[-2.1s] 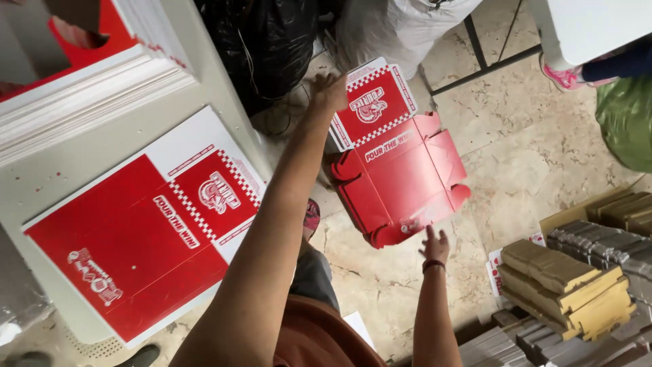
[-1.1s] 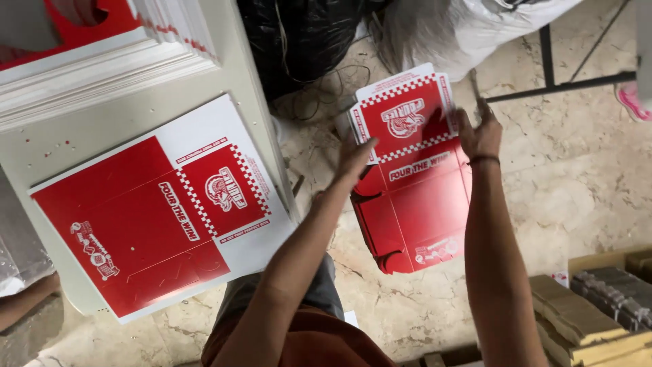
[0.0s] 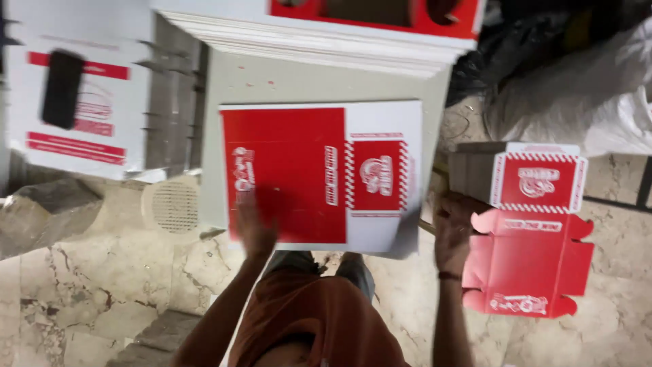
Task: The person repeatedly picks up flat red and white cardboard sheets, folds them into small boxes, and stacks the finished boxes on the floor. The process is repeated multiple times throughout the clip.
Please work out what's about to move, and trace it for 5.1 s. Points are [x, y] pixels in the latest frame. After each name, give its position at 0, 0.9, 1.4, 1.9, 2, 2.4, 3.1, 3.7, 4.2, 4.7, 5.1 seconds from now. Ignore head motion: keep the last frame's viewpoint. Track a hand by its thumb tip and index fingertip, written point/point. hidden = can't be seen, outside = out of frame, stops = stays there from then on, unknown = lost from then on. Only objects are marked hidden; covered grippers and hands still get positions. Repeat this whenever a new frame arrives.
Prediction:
red and white printed box blank: [318, 175] [309, 200] [313, 199] [310, 196] [308, 199] [309, 198] [290, 196] [218, 196] [326, 186] [330, 187] [322, 199]
left hand: [282, 217]/[263, 202] [325, 234]/[321, 192] [382, 237]/[376, 181] [379, 242]/[380, 191] [374, 235]/[381, 191] [355, 236]/[388, 205] [343, 224]/[350, 200] [270, 212]/[267, 175] [323, 196]/[349, 170] [337, 253]/[371, 221] [341, 243]/[373, 216]
right hand: [451, 221]/[453, 223] [380, 265]/[381, 259] [383, 255]/[387, 260] [381, 257]/[378, 262] [379, 259]/[375, 269] [403, 200]/[399, 217] [347, 160]/[348, 156] [339, 213]/[345, 201] [330, 241]/[332, 237] [351, 255]/[336, 252] [338, 263]/[326, 269]

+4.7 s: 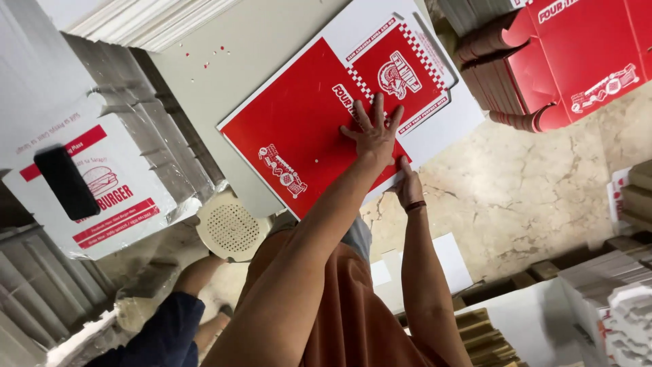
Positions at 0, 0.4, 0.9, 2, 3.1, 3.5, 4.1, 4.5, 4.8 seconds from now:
red and white printed box blank: [341, 110] [342, 123] [343, 122] [346, 116] [304, 135] [315, 139] [326, 131] stops
left hand: [389, 162]/[400, 110] [386, 151]/[399, 104] [320, 210]/[333, 162] [268, 132]/[244, 105] [397, 163]/[387, 116] [403, 164]/[398, 116] [338, 192]/[345, 143] [337, 190]/[348, 143] [325, 173]/[329, 142]
right hand: [402, 157]/[387, 166] [396, 164]/[389, 179] [323, 210]/[333, 221] [345, 203]/[350, 204] [421, 161]/[400, 158] [407, 171]/[401, 182] [343, 202]/[342, 208] [325, 207]/[327, 207] [331, 201]/[336, 205]

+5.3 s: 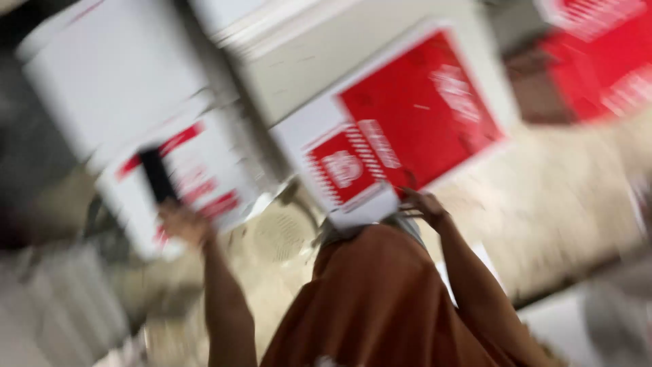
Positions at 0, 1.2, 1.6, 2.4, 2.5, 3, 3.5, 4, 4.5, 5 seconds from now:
red and white printed box blank: [392, 135] [379, 134] [389, 128] [378, 132] stops
red and white cardboard offcut frame: hidden hidden hidden [401, 184] [402, 185] [380, 106] [446, 147] outside outside outside
left hand: [171, 207]/[158, 205] [355, 188]/[355, 162] [362, 168]/[356, 149] [308, 201]/[312, 208] [302, 197]/[308, 205] [236, 151]/[241, 148] [296, 204]/[306, 202] outside outside [240, 26]/outside
right hand: [406, 190]/[401, 193] [397, 189]/[399, 205] [405, 186]/[405, 206] [466, 123]/[483, 117] [473, 113]/[488, 109] [501, 2]/[505, 14] [579, 37]/[572, 40] outside outside outside

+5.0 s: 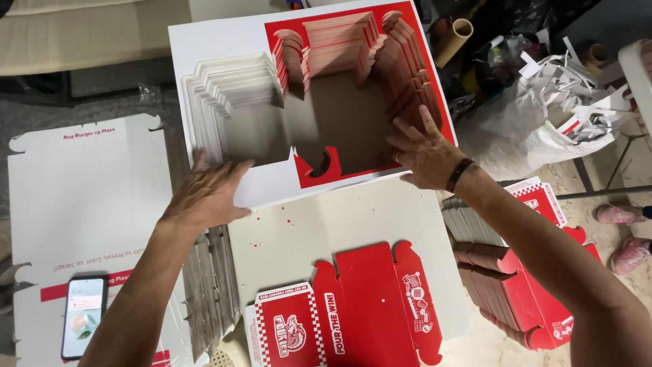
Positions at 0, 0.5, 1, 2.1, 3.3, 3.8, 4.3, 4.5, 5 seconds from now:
red and white printed box blank: [346, 311] [346, 311] [346, 311] [528, 292] [516, 249] [554, 282] hidden hidden hidden
red and white cardboard offcut frame: [311, 102] [312, 104] [326, 113] [326, 113] hidden hidden hidden hidden hidden
left hand: [247, 210]/[246, 167] [196, 127]/[185, 124] [179, 234]/[153, 223] [476, 244]/[471, 232] [498, 203]/[480, 186] unknown
right hand: [400, 171]/[404, 162] [421, 79]/[447, 94] [474, 162]/[473, 159] outside/[611, 366] [581, 318]/[569, 321] outside outside outside outside

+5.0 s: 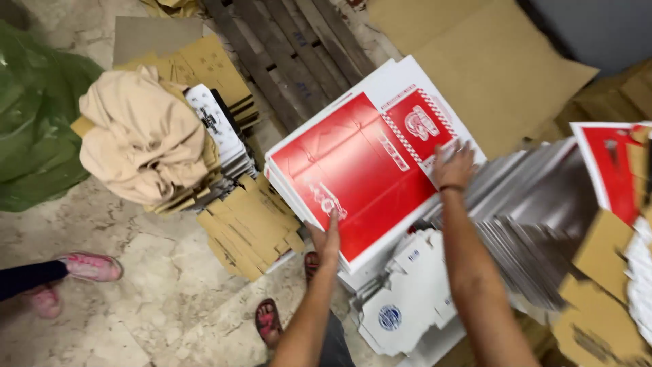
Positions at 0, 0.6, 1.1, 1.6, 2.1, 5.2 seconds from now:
bunch of red and white cardboard sheets: [375, 163] [377, 160] [358, 190] [344, 202] [327, 238] outside
left hand: [331, 211]/[302, 224] [327, 208]/[302, 212] [291, 215]/[283, 220] [278, 236]/[276, 238] [247, 275]/[270, 273] outside
right hand: [438, 147]/[460, 140] [444, 110]/[464, 132] [430, 159]/[450, 179] [423, 158]/[431, 183] [400, 189]/[410, 199] outside

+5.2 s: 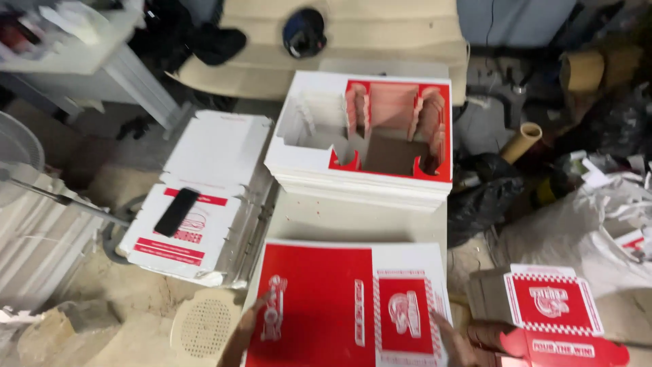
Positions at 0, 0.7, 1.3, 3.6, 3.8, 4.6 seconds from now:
bunch of red and white cardboard sheets: [348, 306] [339, 281] [355, 274] [347, 278] [359, 271] [338, 278]
left hand: [258, 275]/[275, 268] [264, 289]/[257, 288] [275, 347]/[258, 316] unknown
right hand: [441, 341]/[434, 318] [421, 294]/[429, 304] [447, 328]/[466, 339] [414, 360]/[422, 363] [421, 352]/[438, 349] [404, 344]/[406, 351]

